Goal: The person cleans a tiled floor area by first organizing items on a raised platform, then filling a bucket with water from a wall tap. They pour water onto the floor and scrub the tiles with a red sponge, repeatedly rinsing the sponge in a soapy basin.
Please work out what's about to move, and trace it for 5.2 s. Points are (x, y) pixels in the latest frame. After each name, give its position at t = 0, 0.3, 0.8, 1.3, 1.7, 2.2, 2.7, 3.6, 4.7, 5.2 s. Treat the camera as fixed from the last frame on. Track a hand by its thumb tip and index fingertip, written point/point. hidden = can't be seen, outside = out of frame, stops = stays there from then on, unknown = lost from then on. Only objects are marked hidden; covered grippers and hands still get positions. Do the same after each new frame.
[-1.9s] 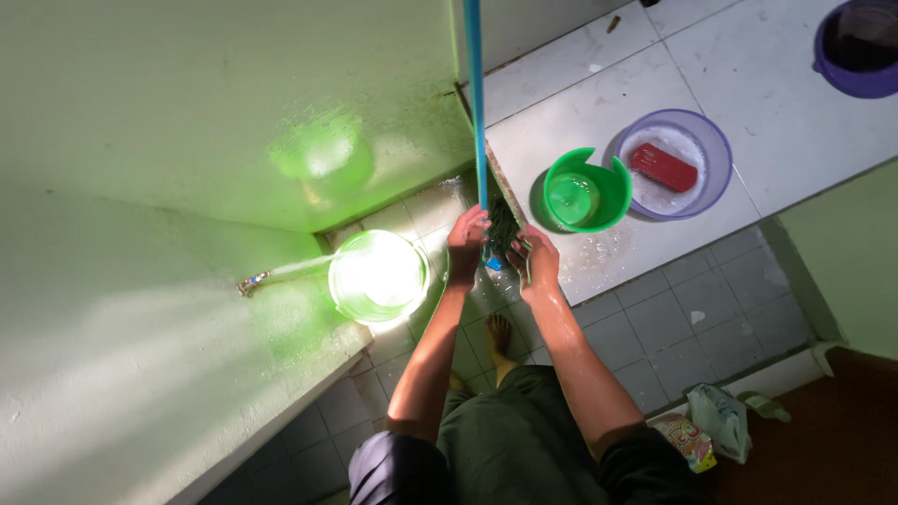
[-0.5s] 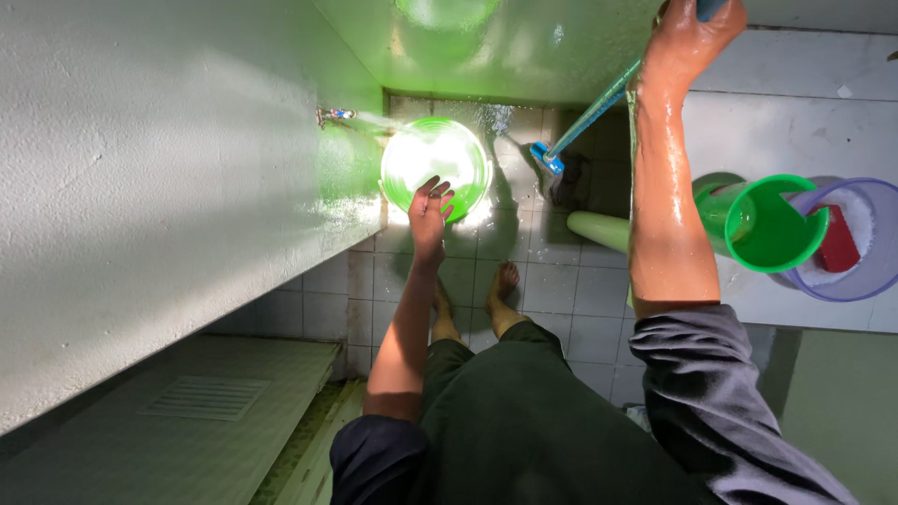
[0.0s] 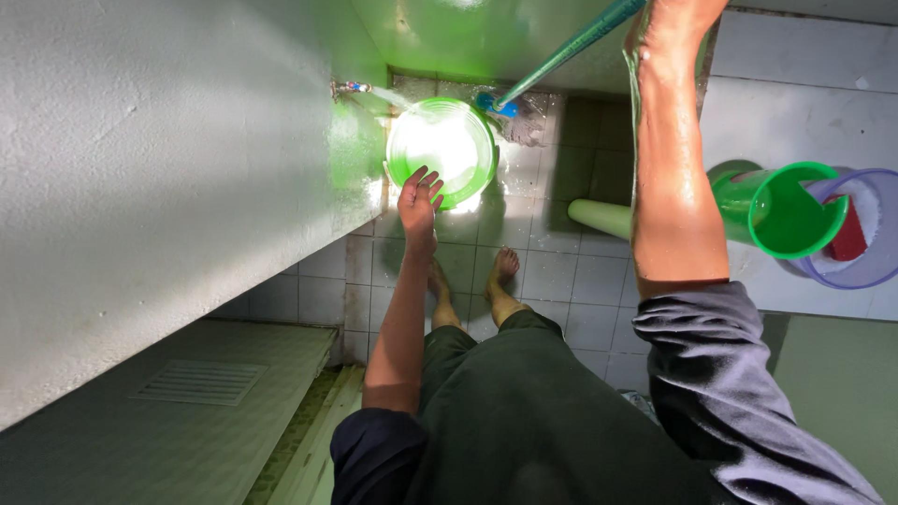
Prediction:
mop with blue handle: (556, 54) (500, 19) outside outside stops
large lime green bucket: (441, 153) (441, 153) (441, 153) (441, 153) (441, 153) (441, 153) (441, 153) (478, 154) outside outside
blue tap handle: (349, 87) (349, 87) (349, 87) (349, 87) (373, 98) (475, 161) (707, 305) stops
left hand: (424, 182)/(426, 169) (421, 183)/(424, 170) (438, 165)/(442, 154) (434, 153)/(437, 143) (421, 117)/(415, 131) (416, 112)/(409, 112) (410, 137)/(406, 135) (415, 176)/(413, 170) (733, 178)/(719, 164) (834, 126)/(810, 119)

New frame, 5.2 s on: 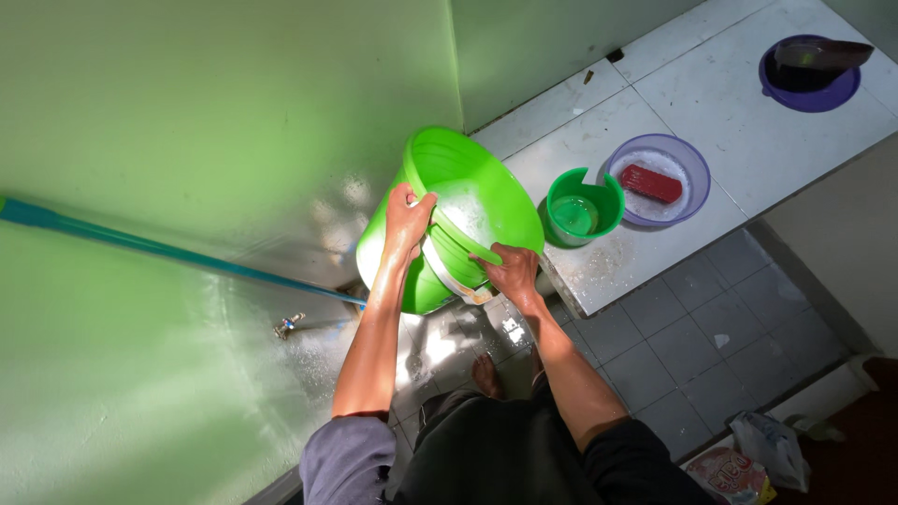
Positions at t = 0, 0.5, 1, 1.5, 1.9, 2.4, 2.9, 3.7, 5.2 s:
large lime green bucket: (449, 224) (428, 211) (419, 200) (420, 203) (404, 207) (380, 188) (349, 194) (353, 213) (311, 310)
left hand: (433, 196)/(421, 198) (425, 164)/(415, 171) (434, 149)/(414, 160) (433, 150)/(414, 162) (439, 149)/(428, 144) (436, 136)/(432, 118) (455, 143)/(445, 121) (455, 170)/(443, 144) (327, 365)/(317, 364)
right hand: (469, 253)/(488, 257) (467, 230)/(493, 246) (471, 219)/(493, 240) (472, 221)/(491, 240) (477, 216)/(479, 236) (480, 202)/(481, 223) (490, 212)/(478, 229) (478, 221)/(462, 223) (396, 344)/(402, 316)

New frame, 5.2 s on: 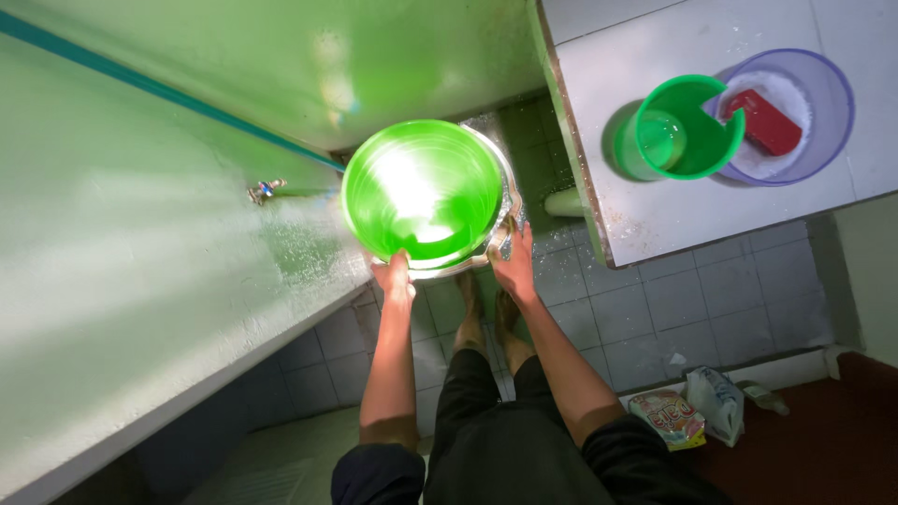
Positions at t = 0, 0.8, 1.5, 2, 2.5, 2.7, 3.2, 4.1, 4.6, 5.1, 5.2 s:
large lime green bucket: (425, 195) (403, 218) (378, 172) stops
left hand: (404, 249)/(390, 244) (404, 264)/(392, 266) (488, 256)/(488, 245) (781, 217)/(770, 205) outside outside outside outside outside outside outside
right hand: (493, 250)/(508, 220) (495, 258)/(493, 251) (631, 293)/(622, 280) (870, 307)/(853, 292) outside outside outside outside outside outside outside

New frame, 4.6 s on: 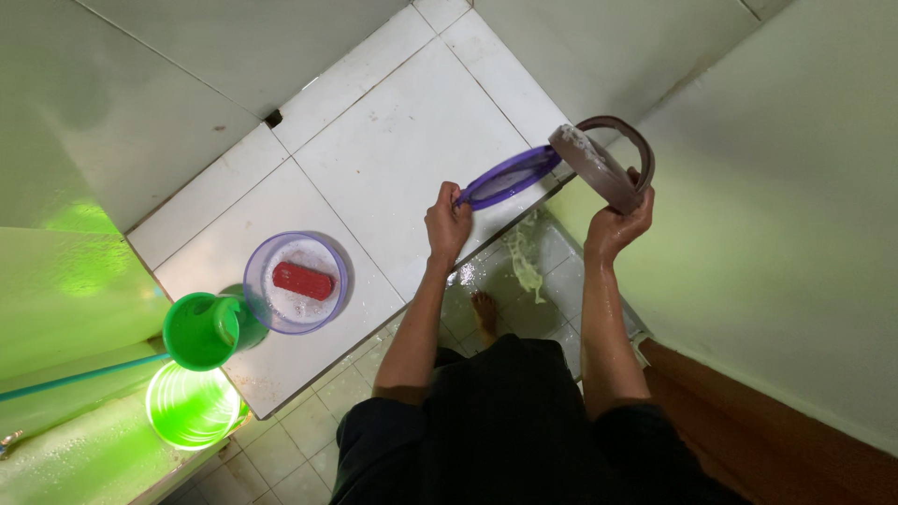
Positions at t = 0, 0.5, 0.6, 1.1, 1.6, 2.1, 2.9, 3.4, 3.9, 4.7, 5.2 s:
round brown lid: (599, 166) (528, 176) (517, 191) (555, 171) stops
round purple lid: (508, 178) (478, 195) (477, 202) (510, 180) stops
small green container with broken rim: (206, 330) (206, 330) (206, 330) (206, 330) (206, 330) (233, 365) (239, 380) (261, 438) (220, 444) (232, 434) (232, 434)
translucent purple basin: (296, 282) (296, 282) (296, 282) (296, 282) (296, 282) (296, 282) (296, 282) (296, 282) (296, 282) (328, 319) (351, 293)
red scrub brush: (303, 281) (303, 281) (303, 281) (303, 281) (303, 281) (303, 281) (303, 281) (303, 281) (303, 281) (279, 343) (261, 338)
left hand: (462, 204)/(458, 197) (469, 232)/(459, 229) (472, 237)/(461, 236) (394, 273)/(396, 266) (247, 395)/(262, 390) (213, 413)/(195, 404) (192, 469)/(182, 459) outside outside (263, 392)/(241, 374) (260, 392)/(245, 377)
right hand: (617, 188)/(626, 174) (533, 208)/(536, 196) (522, 215)/(523, 206) (506, 207)/(497, 230) (305, 322)/(305, 315) (264, 364)/(261, 355) (201, 448)/(185, 416) outside/(190, 494) outside (273, 367)/(258, 346) (239, 381)/(222, 350)

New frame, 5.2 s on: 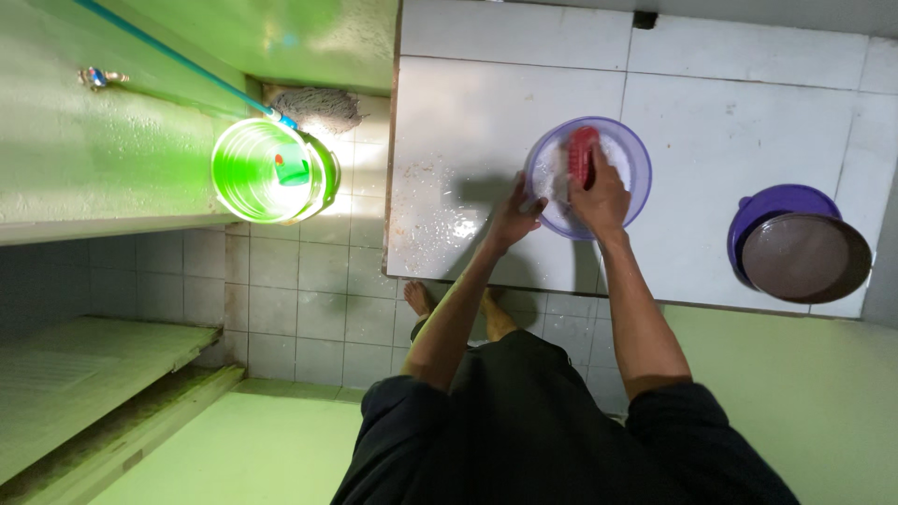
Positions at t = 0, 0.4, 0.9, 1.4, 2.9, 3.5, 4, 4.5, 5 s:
translucent purple basin: (588, 177) (625, 162) (625, 162) (625, 162) (625, 162) (625, 162) (597, 158) (658, 161) (673, 169)
red scrub brush: (582, 156) (473, 205) (375, 252) (512, 136) (408, 200) (628, 144) (602, 152) (809, 112) (884, 137)
left hand: (535, 200)/(518, 171) (314, 242)/(313, 227) (267, 275)/(272, 262) (312, 273)/(315, 259) (373, 234)/(374, 221) (540, 202)/(541, 194) (616, 153)/(611, 116) (704, 138)/(710, 110) (753, 119)/(755, 97)
right hand: (566, 180)/(591, 139) (443, 231)/(449, 201) (362, 277)/(350, 250) (481, 164)/(487, 133) (409, 220)/(401, 195) (641, 165)/(657, 129) (641, 168)/(645, 128) (888, 110)/outside outside

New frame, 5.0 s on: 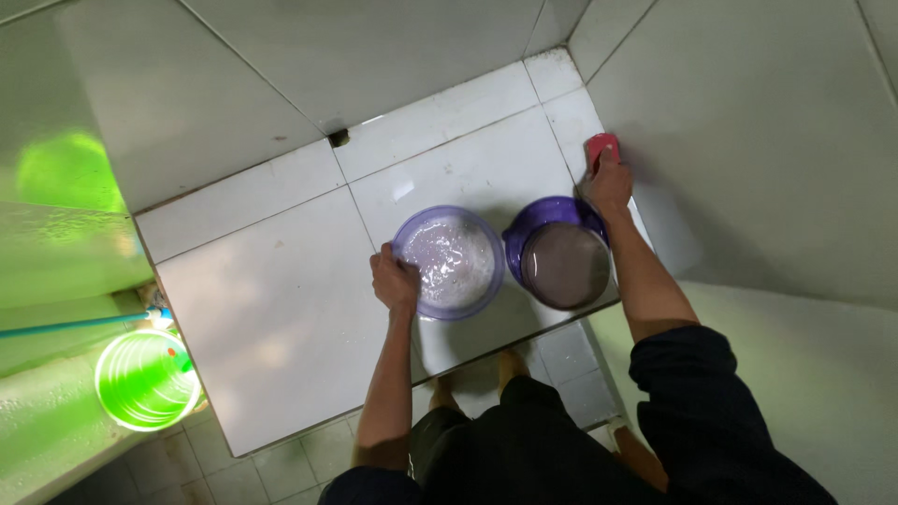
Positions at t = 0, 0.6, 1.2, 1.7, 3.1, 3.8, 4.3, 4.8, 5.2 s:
translucent purple basin: (446, 262) (438, 279) (401, 277) (427, 267) (454, 235) (468, 240) (476, 247) (451, 248) (436, 257)
red scrub brush: (602, 156) (470, 155) (413, 150) (557, 134) (555, 141) (558, 143) (525, 104) (509, 113) (434, 111)
left hand: (400, 265)/(393, 246) (393, 270)/(383, 255) (344, 279)/(341, 281) (369, 270)/(357, 253) (410, 245)/(398, 234) (426, 243)/(410, 229) (422, 248)/(409, 233) (392, 261)/(377, 243) (364, 272)/(348, 253)
right hand: (592, 169)/(608, 145) (487, 174)/(477, 144) (429, 163)/(420, 133) (547, 154)/(559, 120) (549, 161)/(558, 136) (546, 163)/(556, 131) (504, 120)/(525, 90) (499, 133)/(508, 97) (428, 132)/(436, 100)

